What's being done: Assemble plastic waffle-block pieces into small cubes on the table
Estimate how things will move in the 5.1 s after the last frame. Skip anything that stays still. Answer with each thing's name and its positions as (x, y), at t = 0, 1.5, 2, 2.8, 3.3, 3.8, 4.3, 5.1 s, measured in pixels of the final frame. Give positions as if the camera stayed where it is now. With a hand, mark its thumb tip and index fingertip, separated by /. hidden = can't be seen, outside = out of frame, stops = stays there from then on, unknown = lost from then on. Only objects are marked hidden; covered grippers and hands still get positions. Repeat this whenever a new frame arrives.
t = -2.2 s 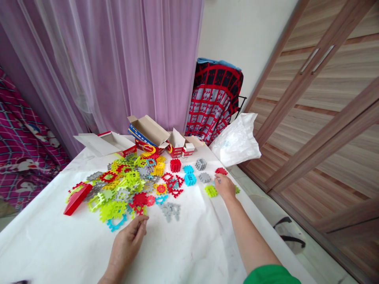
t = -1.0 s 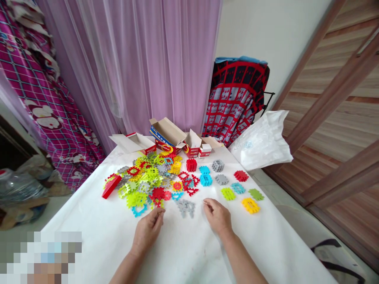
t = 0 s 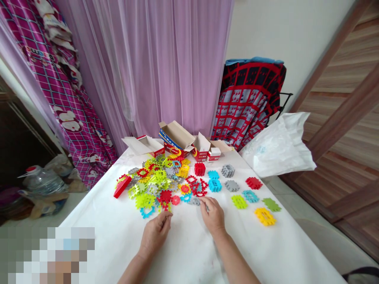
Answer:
lime green waffle piece: hidden hidden hidden (189, 197) (195, 203) (194, 202) (207, 203) (217, 205)
left hand: (168, 218)/(172, 217) (157, 178)/(159, 175) (167, 180)/(166, 180) (182, 203)/(185, 193) (187, 202)/(189, 198) (184, 208)/(188, 205) (181, 208)/(186, 207) (180, 207)/(184, 206)
right hand: (204, 201)/(198, 198) (207, 199)/(202, 198) (206, 199)/(201, 196) (206, 200)/(201, 197) (197, 209)/(197, 197) (199, 206)/(197, 201) (208, 210)/(206, 197) (218, 212)/(221, 205)

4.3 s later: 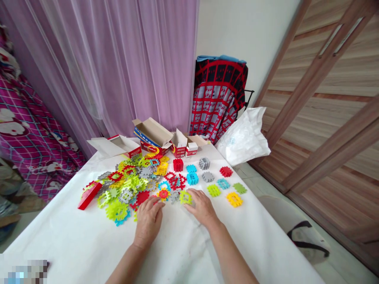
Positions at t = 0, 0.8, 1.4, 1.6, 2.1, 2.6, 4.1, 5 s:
lime green waffle piece: (185, 197) (194, 198) (213, 186) (213, 186) (213, 187) (213, 188) (212, 188) (211, 190)
left hand: (159, 208)/(165, 206) (159, 206)/(163, 204) (160, 207)/(164, 204) (160, 207)/(164, 205) (160, 207)/(164, 205) (160, 207)/(164, 205) (159, 207)/(164, 205) (106, 216)/(110, 207)
right hand: (187, 204)/(184, 192) (196, 204)/(199, 197) (218, 192)/(225, 188) (218, 193)/(224, 188) (217, 194)/(223, 189) (217, 194)/(222, 189) (213, 196)/(212, 190) (161, 195)/(158, 193)

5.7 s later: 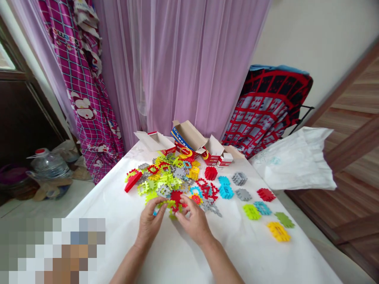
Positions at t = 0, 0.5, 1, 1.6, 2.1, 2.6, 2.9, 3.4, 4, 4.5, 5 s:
lime green waffle piece: (169, 204) (200, 206) (200, 208) (216, 209) (252, 208) stops
right hand: (180, 211)/(179, 198) (216, 214)/(206, 204) (202, 216)/(206, 206) (218, 217)/(222, 209) (259, 215)/(263, 214) (257, 213)/(262, 214) (256, 214)/(261, 214) (256, 214)/(262, 215) (295, 230)/(290, 227) (244, 217)/(239, 215) (233, 218)/(227, 218)

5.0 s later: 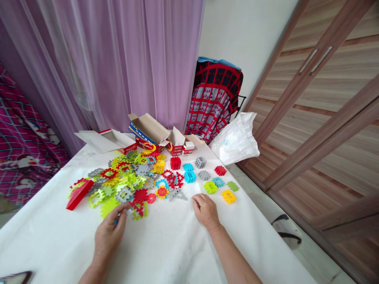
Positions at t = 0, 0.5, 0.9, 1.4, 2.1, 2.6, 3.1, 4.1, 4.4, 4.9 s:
solid lime green square piece: (109, 207) (109, 207) (109, 207) (107, 211) (170, 199) (175, 204) (178, 202) (200, 191) (236, 187) (244, 199)
left hand: (125, 212)/(128, 207) (123, 212)/(128, 208) (104, 216)/(100, 209) (109, 215)/(103, 207) (169, 208)/(169, 192) (160, 226)/(161, 219) (162, 219)/(166, 214) stops
right hand: (196, 200)/(192, 201) (196, 200)/(192, 200) (196, 201)/(193, 201) (198, 202)/(193, 203) (200, 199)/(195, 199) (181, 207)/(179, 199) (181, 208)/(181, 195) (201, 196)/(201, 186) (234, 192)/(240, 186) (242, 200)/(246, 198)

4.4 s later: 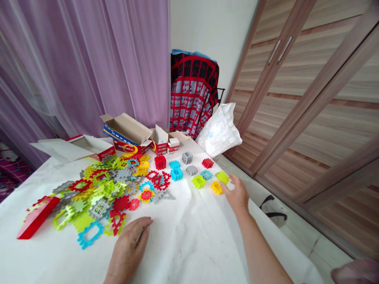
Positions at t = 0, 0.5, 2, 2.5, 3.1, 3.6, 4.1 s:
solid lime green square piece: (223, 177) (232, 189) stops
lime green open frame piece: (115, 226) (115, 226) (115, 226) (121, 222) (151, 204) (163, 196) (162, 199)
red triangular waffle piece: (117, 222) (117, 222) hidden hidden (143, 198) (143, 197) (134, 203)
left hand: (147, 228)/(151, 223) (147, 228)/(150, 223) (126, 232)/(124, 220) (122, 223)/(123, 216) (149, 197)/(146, 198) (142, 202)/(143, 191) (155, 201)/(154, 202)
right hand: (221, 183)/(226, 176) (230, 190)/(234, 187) (179, 211)/(175, 210) (175, 214)/(170, 213) (154, 212)/(157, 195) (164, 202)/(168, 190) (162, 208)/(166, 192)

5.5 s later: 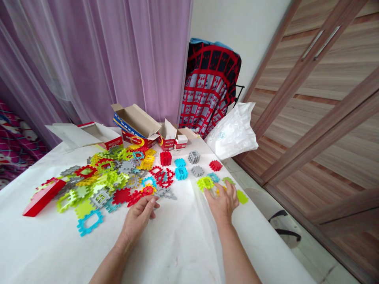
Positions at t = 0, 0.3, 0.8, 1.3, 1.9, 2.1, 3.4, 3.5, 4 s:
right hand: (208, 188)/(213, 185) (207, 189)/(213, 184) (207, 189)/(213, 185) (207, 190)/(212, 185) (215, 195)/(208, 194) (214, 194)/(207, 193) (213, 194)/(209, 192) (214, 194)/(210, 192) (212, 187)/(200, 174)

